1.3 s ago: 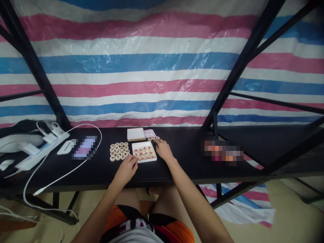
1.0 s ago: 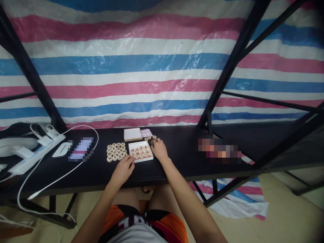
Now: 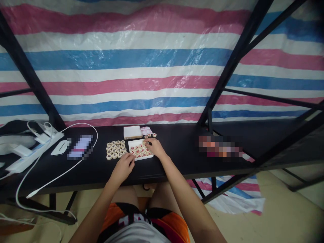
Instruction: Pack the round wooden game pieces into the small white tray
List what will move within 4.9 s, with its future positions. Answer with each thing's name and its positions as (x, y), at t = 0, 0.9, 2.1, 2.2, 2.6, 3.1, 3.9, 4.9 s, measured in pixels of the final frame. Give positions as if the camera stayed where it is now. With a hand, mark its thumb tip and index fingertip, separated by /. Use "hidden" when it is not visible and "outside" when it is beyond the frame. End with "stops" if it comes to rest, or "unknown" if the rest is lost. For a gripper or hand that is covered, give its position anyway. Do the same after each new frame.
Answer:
right hand: (146, 143)/(143, 142) (145, 143)/(144, 144) (145, 143)/(143, 143) (145, 143)/(142, 143) (144, 145)/(142, 142) (147, 144)/(142, 144) (142, 144)/(142, 144) (139, 144)/(142, 147)

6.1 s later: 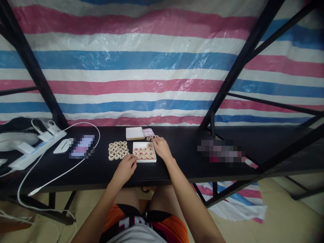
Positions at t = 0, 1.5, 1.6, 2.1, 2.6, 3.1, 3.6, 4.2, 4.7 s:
round wooden piece, red character: (154, 138) (144, 144) (145, 144) hidden hidden hidden hidden hidden hidden
round wooden piece, red character: (151, 137) hidden hidden (152, 137) (151, 138) (141, 144) hidden hidden hidden
right hand: (154, 140)/(153, 141) (144, 146)/(142, 146) (145, 146)/(143, 147) (155, 142)/(148, 137) (152, 142)/(151, 140) (140, 145)/(140, 145) (148, 141)/(144, 138) (154, 142)/(150, 134) (151, 139)/(150, 139)

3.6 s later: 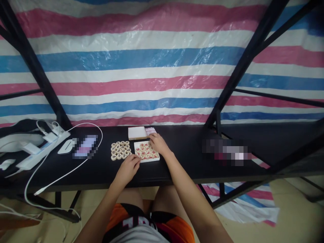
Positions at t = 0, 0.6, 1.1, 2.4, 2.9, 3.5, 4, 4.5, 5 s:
round wooden piece, black character: (113, 157) (113, 157) (113, 157) (113, 160) (136, 155) (155, 155) stops
round wooden piece, black character: hidden hidden hidden (124, 156) (124, 156) (124, 156) (126, 156) (128, 156) (131, 157)
left hand: (138, 162)/(142, 161) (138, 162)/(141, 162) (138, 162)/(142, 162) (114, 160)/(115, 158) (138, 156)/(138, 153) (157, 158)/(159, 158) (128, 155)/(130, 152) (131, 158)/(132, 155) (132, 160)/(134, 159)
right hand: (150, 140)/(146, 138) (156, 141)/(152, 134) (153, 139)/(152, 138) (158, 145)/(155, 144) (157, 139)/(153, 141) (154, 144)/(153, 141) stops

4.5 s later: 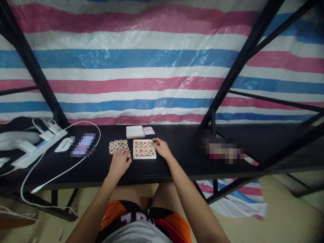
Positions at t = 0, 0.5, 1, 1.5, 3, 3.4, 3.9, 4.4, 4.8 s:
round wooden piece, black character: (127, 155) (130, 155) (143, 154) (146, 154) (149, 154) stops
round wooden piece, black character: (118, 155) (118, 155) (118, 155) (118, 155) (142, 155) (140, 155) (142, 155) hidden hidden
left hand: (129, 156)/(131, 153) (130, 158)/(133, 157) (145, 154)/(147, 155) (146, 157)/(149, 158) (144, 156)/(146, 155) (142, 156)/(145, 153) (143, 157)/(145, 155) (146, 161)/(147, 150) (145, 160)/(148, 153)
right hand: (153, 143)/(152, 141) (153, 143)/(151, 141) (153, 143)/(151, 141) (153, 143)/(151, 141) (153, 143)/(151, 141) (154, 143)/(151, 141) (153, 143)/(152, 141) (151, 142)/(151, 141) (148, 146)/(150, 153)

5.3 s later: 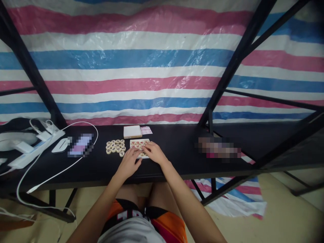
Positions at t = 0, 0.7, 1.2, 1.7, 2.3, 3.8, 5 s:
round wooden piece, black character: (122, 154) (122, 154) (124, 155) (132, 154) (135, 154) stops
left hand: (141, 159)/(144, 152) (119, 156)/(119, 152) (125, 157)/(126, 156) (134, 156)/(136, 155) (110, 154)/(109, 154) (113, 155)/(114, 155) (123, 149)/(125, 147)
right hand: (144, 147)/(145, 152) (149, 142)/(149, 143) (151, 142)/(150, 141) (151, 143)/(150, 142) (150, 143)/(149, 143) (150, 143)/(149, 144) (151, 143)/(151, 140)

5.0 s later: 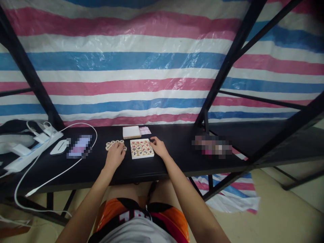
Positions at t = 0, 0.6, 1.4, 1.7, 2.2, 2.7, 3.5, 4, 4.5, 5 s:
round wooden piece, black character: hidden (121, 150) (125, 149) (140, 145) (144, 146) (146, 147) (144, 147) hidden hidden hidden
left hand: (123, 150)/(124, 147) (121, 152)/(124, 149) (127, 149)/(129, 149) (142, 146)/(142, 146) (145, 148)/(146, 150) (147, 149)/(146, 151) (145, 150)/(145, 150) (119, 145)/(120, 143) (124, 150)/(125, 148) (127, 151)/(129, 150)

